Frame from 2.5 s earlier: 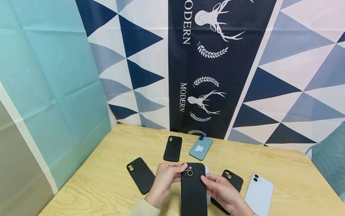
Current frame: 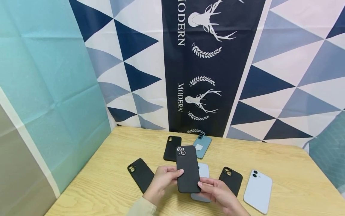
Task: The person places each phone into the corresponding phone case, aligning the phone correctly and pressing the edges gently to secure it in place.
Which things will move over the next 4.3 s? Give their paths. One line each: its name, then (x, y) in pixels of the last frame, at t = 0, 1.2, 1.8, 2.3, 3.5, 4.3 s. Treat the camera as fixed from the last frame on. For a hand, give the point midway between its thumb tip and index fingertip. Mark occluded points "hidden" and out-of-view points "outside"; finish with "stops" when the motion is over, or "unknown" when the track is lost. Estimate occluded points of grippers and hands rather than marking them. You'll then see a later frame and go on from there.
phone in black case with diagonal lenses: (188, 169) (176, 181) stops
black case with vertical camera cutout: (142, 175) (142, 175) (142, 175) (142, 175) (144, 174) (146, 168)
white phone with vertical lenses: (258, 191) (258, 191) (258, 191) (258, 191) (257, 189) (254, 184)
left hand: (189, 171) (178, 182) (175, 183) (174, 183) (152, 172) (156, 171)
right hand: (202, 182) (245, 167) (260, 173) (257, 188) (258, 190) (258, 186)

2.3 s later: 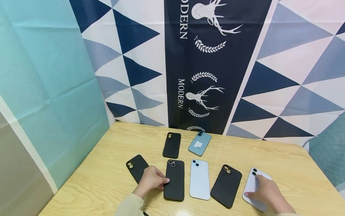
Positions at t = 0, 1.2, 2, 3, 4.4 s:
black case with vertical camera cutout: (138, 169) (143, 172) (145, 167) (145, 166) (147, 164)
white phone with vertical lenses: (257, 188) (259, 190) (258, 185) (258, 184) (255, 182)
left hand: (173, 181) (151, 169) (155, 168) stops
right hand: (257, 187) (258, 189) (257, 185) (264, 194) (265, 190)

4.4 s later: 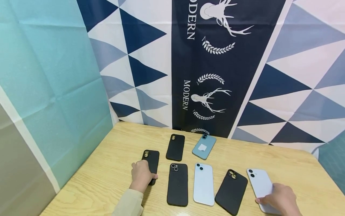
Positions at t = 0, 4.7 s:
black case with vertical camera cutout: (150, 167) (158, 168)
left hand: (159, 172) (157, 164)

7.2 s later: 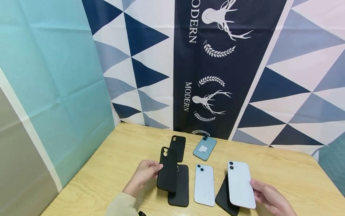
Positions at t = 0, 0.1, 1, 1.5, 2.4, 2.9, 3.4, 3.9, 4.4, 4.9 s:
black case with vertical camera cutout: (168, 170) (169, 171) (176, 172) (182, 174) (188, 169) (191, 169) (196, 172) (196, 174) (196, 175) (194, 177)
white phone with vertical lenses: (241, 185) (239, 184) (231, 185) (226, 186) (217, 180) (206, 176) (198, 175) hidden hidden hidden
left hand: (168, 166) (170, 167) (176, 167) (182, 170) (186, 166) (189, 167) (194, 170) (194, 172) stops
right hand: (253, 181) (251, 181) (242, 181) (237, 181) (228, 176) (213, 172) (207, 172) (207, 172) (207, 172) (203, 173)

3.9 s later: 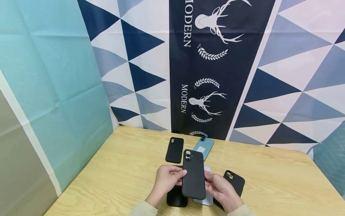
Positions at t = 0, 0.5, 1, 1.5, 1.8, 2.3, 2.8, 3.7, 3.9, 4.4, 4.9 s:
black case with vertical camera cutout: (194, 174) (193, 175) (191, 176) (191, 178) (191, 179) (189, 177) (184, 172) (184, 174) (184, 170) (185, 171) (194, 162)
left hand: (192, 172) (192, 173) (190, 173) (190, 173) (192, 176) (189, 174) (184, 169) (185, 170) (184, 168) (186, 168) (194, 179)
right hand: (204, 171) (205, 172) (200, 173) (198, 175) (197, 175) (197, 176) (195, 182) (195, 185) (196, 183) (197, 185) (204, 178)

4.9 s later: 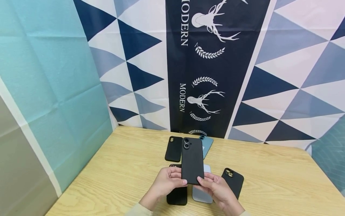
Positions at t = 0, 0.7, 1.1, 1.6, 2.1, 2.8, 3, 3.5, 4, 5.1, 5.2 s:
black case with vertical camera cutout: (192, 161) (194, 159) (196, 162) (195, 169) (193, 172) (192, 175) (194, 178) (196, 181) (196, 181) (193, 184) (193, 184)
right hand: (203, 176) (201, 173) (206, 168) (204, 175) (203, 178) (201, 178) (205, 172) (209, 170) (209, 170) (204, 172) (206, 169)

